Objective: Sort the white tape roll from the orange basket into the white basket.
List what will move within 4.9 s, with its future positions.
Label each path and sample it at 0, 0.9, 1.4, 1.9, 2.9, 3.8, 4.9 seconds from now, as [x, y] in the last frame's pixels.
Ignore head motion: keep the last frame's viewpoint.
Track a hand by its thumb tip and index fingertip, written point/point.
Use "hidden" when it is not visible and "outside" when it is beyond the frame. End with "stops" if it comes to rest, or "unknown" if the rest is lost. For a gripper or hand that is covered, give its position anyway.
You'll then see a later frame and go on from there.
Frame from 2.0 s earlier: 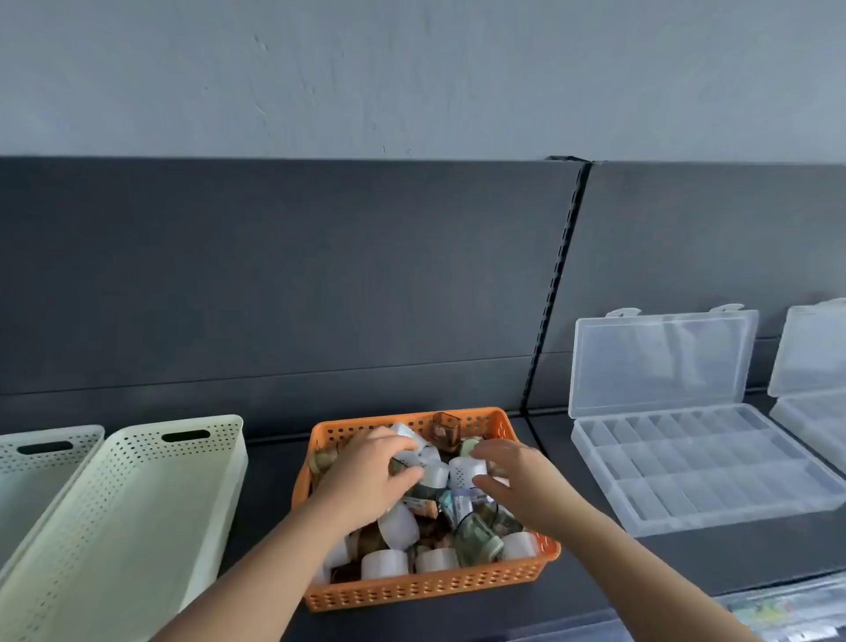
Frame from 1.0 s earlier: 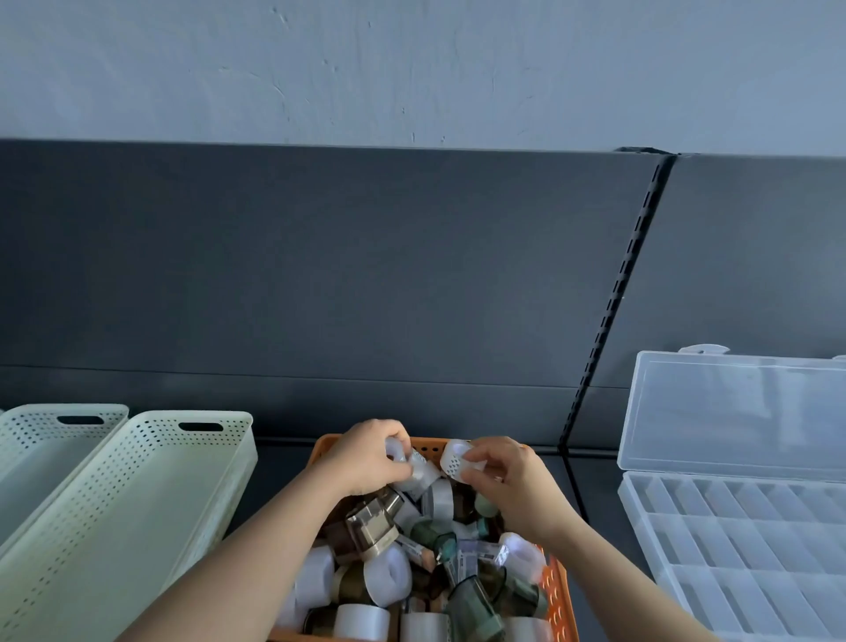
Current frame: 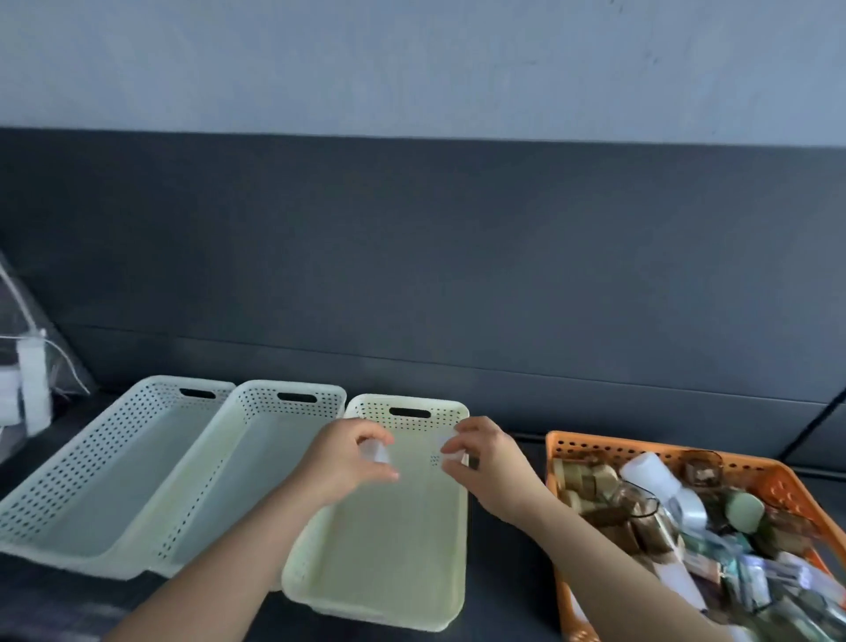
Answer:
white tape roll: [375, 451] [346, 477] stops
dotted white tape roll: [447, 447] [432, 494] stops
amber pencil sharpener: hidden [578, 514] [645, 511] [399, 483] [253, 457] [264, 448] [264, 448]
smoky brown pencil sharpener: hidden [656, 519] [702, 506] [496, 455] [294, 444] [304, 462] [304, 462]
olive brown pencil sharpeners: hidden hidden hidden hidden hidden [582, 508] [597, 517]
left hand: [405, 481]/[396, 446] [572, 503]/[570, 471] [634, 518]/[634, 489] [393, 492]/[389, 461] [254, 444]/[254, 433] [589, 473]/[588, 441] [585, 526]/[584, 497]
right hand: [445, 458]/[441, 449] [632, 529]/[643, 478] [693, 532]/[689, 474] [492, 483]/[486, 435] [299, 447]/[302, 436] [668, 492]/[665, 456] [645, 533]/[638, 480]

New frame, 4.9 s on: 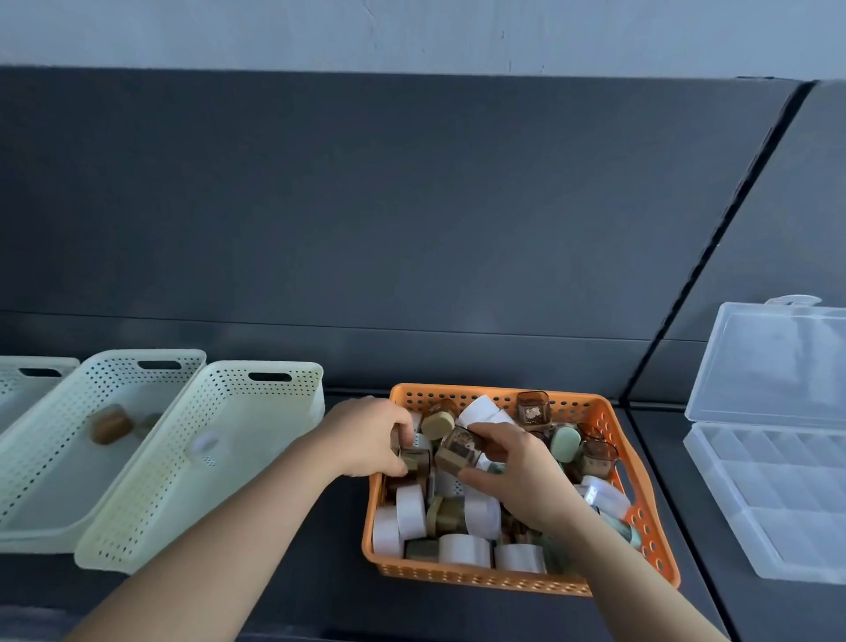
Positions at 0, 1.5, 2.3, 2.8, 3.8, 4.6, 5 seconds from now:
olive brown pencil sharpeners: [411, 458] [77, 443] hidden hidden [85, 464] stops
brown pencil sharpener: [457, 450] [130, 428] [150, 426] stops
white tape roll: [478, 412] [478, 412] [478, 412] [444, 407] [386, 410] [204, 446] [203, 442]
white tape roll: hidden hidden [483, 437] [515, 439] [486, 409] [272, 452] [277, 451]
left hand: [409, 467]/[413, 441] [62, 438]/[81, 403] [429, 415]/[435, 385] [445, 387]/[462, 387] [420, 413]/[408, 395] [207, 495]/[212, 491] [234, 433]/[270, 424]
right hand: [459, 468]/[465, 421] [87, 461]/[120, 440] [478, 446]/[488, 414] [509, 438]/[519, 428] [497, 406]/[493, 388] [257, 465]/[260, 460] [339, 466]/[344, 439]

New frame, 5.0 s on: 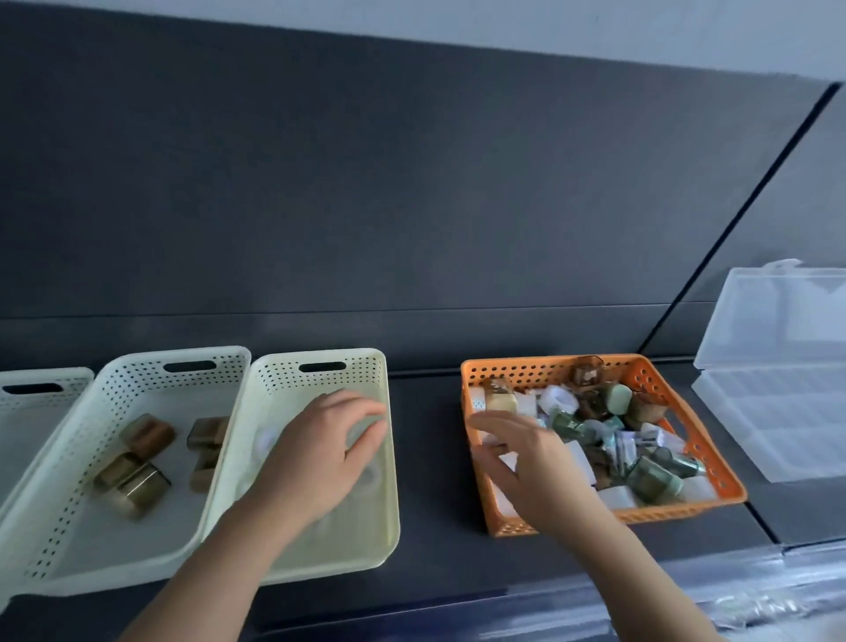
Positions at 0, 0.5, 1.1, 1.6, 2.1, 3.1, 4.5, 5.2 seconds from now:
white tape roll: [516, 471] [517, 467] [431, 442] [310, 465] stops
white tape roll: [579, 463] [574, 464] [539, 422] [383, 414] [355, 396] [356, 404] stops
dark green pencil sharpener: [568, 426] [568, 426] [568, 426] [568, 426] [568, 426] [574, 427] [578, 367] [82, 522]
amber pencil sharpener: [587, 371] [587, 371] [587, 371] [587, 371] [587, 371] [587, 371] [589, 366] [174, 465]
clear green pencil sharpener: [654, 481] [654, 481] [654, 481] [654, 481] [654, 481] [650, 477] [620, 351] [280, 413]
left hand: [387, 422]/[391, 411] [545, 472]/[535, 429] [446, 460]/[433, 410] [326, 475]/[316, 430] [309, 445]/[295, 420] [590, 424]/[582, 405] [590, 362]/[579, 353] [172, 488]/[154, 457]
right hand: [475, 441]/[465, 417] [586, 466]/[572, 438] [550, 434]/[538, 392] [388, 432]/[375, 387] [349, 411]/[346, 382] [669, 455]/[659, 434] [633, 350]/[623, 341] [289, 426]/[284, 397]

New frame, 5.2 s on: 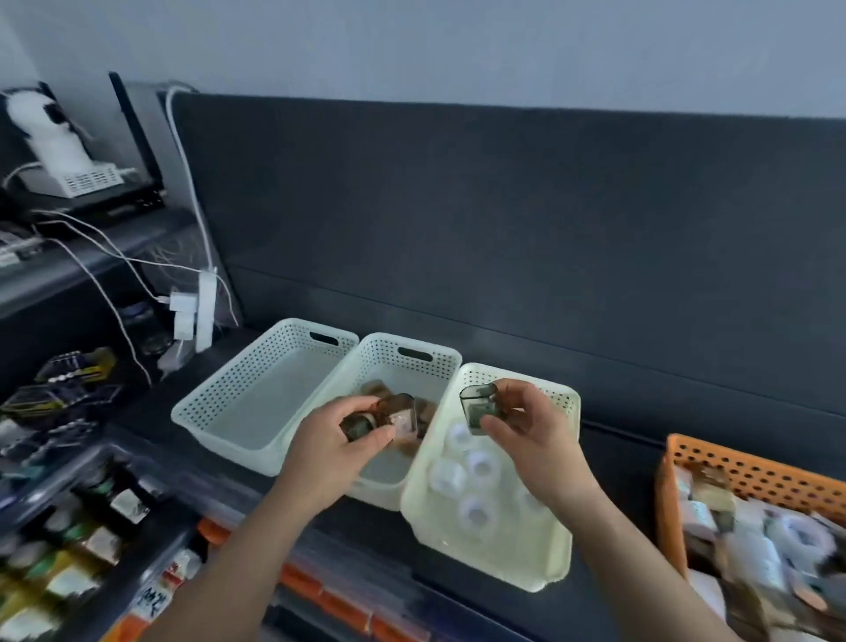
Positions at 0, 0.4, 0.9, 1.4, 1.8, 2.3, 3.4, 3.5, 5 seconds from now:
dark green pencil sharpener: [358, 425] [339, 428] [351, 387] [363, 391] stops
amber pencil sharpener: [398, 417] [359, 441] [368, 442] [368, 442] hidden hidden hidden hidden hidden
clear green pencil sharpener: [480, 408] [412, 402] [406, 407] stops
teal and orange erasers: hidden hidden hidden hidden hidden hidden [844, 566] [820, 554] [793, 554]
left hand: [397, 431]/[391, 405] [352, 443]/[359, 417] [356, 388]/[369, 369] [371, 386]/[373, 356] [421, 430]/[436, 413] [707, 609]/[717, 576] [832, 540]/outside [802, 519]/[838, 527] [841, 595]/[806, 533]
right hand: [484, 421]/[489, 396] [412, 409]/[415, 389] [408, 402]/[408, 388] [406, 386]/[412, 375] [463, 452]/[490, 430] outside outside outside outside

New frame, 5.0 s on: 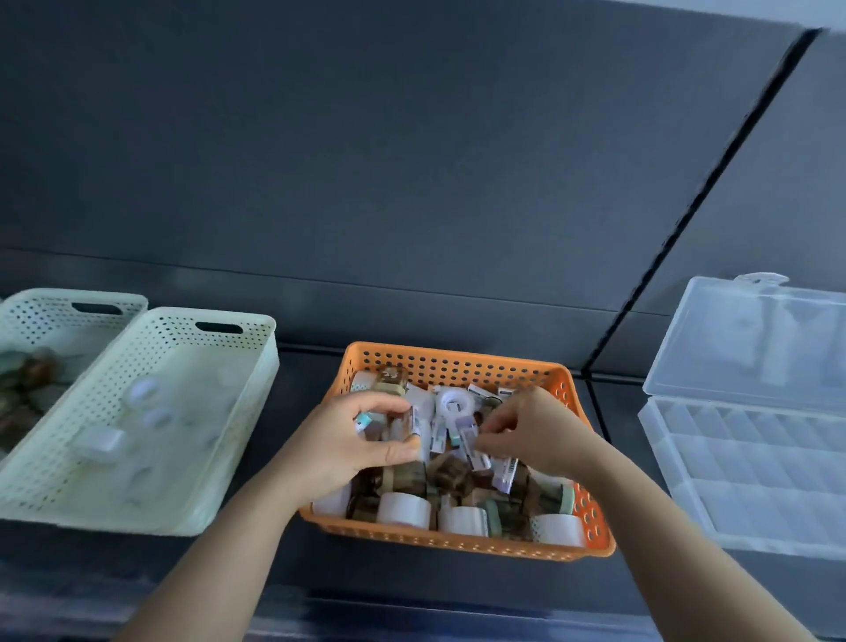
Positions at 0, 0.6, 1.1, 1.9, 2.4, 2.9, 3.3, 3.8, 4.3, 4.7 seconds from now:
teal and orange erasers: [390, 425] outside outside outside stops
purple erasers: [486, 457] [71, 383] outside outside outside stops
dotted white tape roll: hidden hidden hidden hidden hidden hidden [284, 472] [389, 438] [409, 434] [402, 404]
left hand: [420, 448]/[415, 402] outside outside outside outside outside [229, 502]/[262, 471] [385, 417]/[380, 423] [414, 458]/[429, 415] [412, 388]/[425, 383]
right hand: [474, 438]/[490, 457] [78, 370]/[73, 381] outside outside outside outside/[0, 415] [300, 612]/[355, 551] [463, 473]/[469, 488] [480, 429]/[482, 409] [459, 427]/[452, 409]

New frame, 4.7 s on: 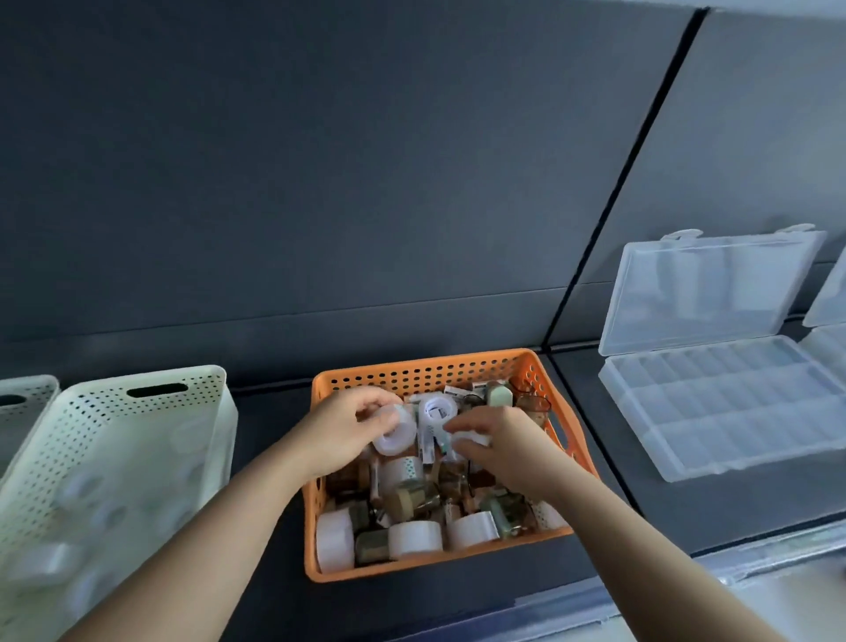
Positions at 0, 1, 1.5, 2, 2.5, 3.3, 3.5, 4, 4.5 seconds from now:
dotted white tape roll: [393, 429] [408, 426] [178, 459] [82, 501] [122, 550] stops
translucent white tape roll: [467, 441] [461, 425] [323, 415] [170, 468] [185, 468] stops
amber pencil sharpener: hidden hidden hidden hidden hidden [350, 452] [367, 467] [323, 429] outside
tan pencil sharpener: hidden hidden hidden [331, 416] [331, 416] [374, 417] [392, 415] [404, 415] [78, 457]
left hand: [400, 410]/[410, 401] [408, 422]/[393, 427] [184, 460]/[166, 445] [114, 498]/[114, 489] [114, 436]/[124, 401] [359, 457]/[369, 418] [371, 466]/[385, 432] [306, 416]/[318, 388] outside
right hand: [454, 438]/[442, 420] [465, 413]/[458, 414] [335, 414]/[322, 397] [162, 460]/[153, 448] [250, 437]/[243, 404] [367, 432]/[367, 389] [399, 429]/[388, 385] [407, 430]/[397, 385] [78, 481]/[73, 428]

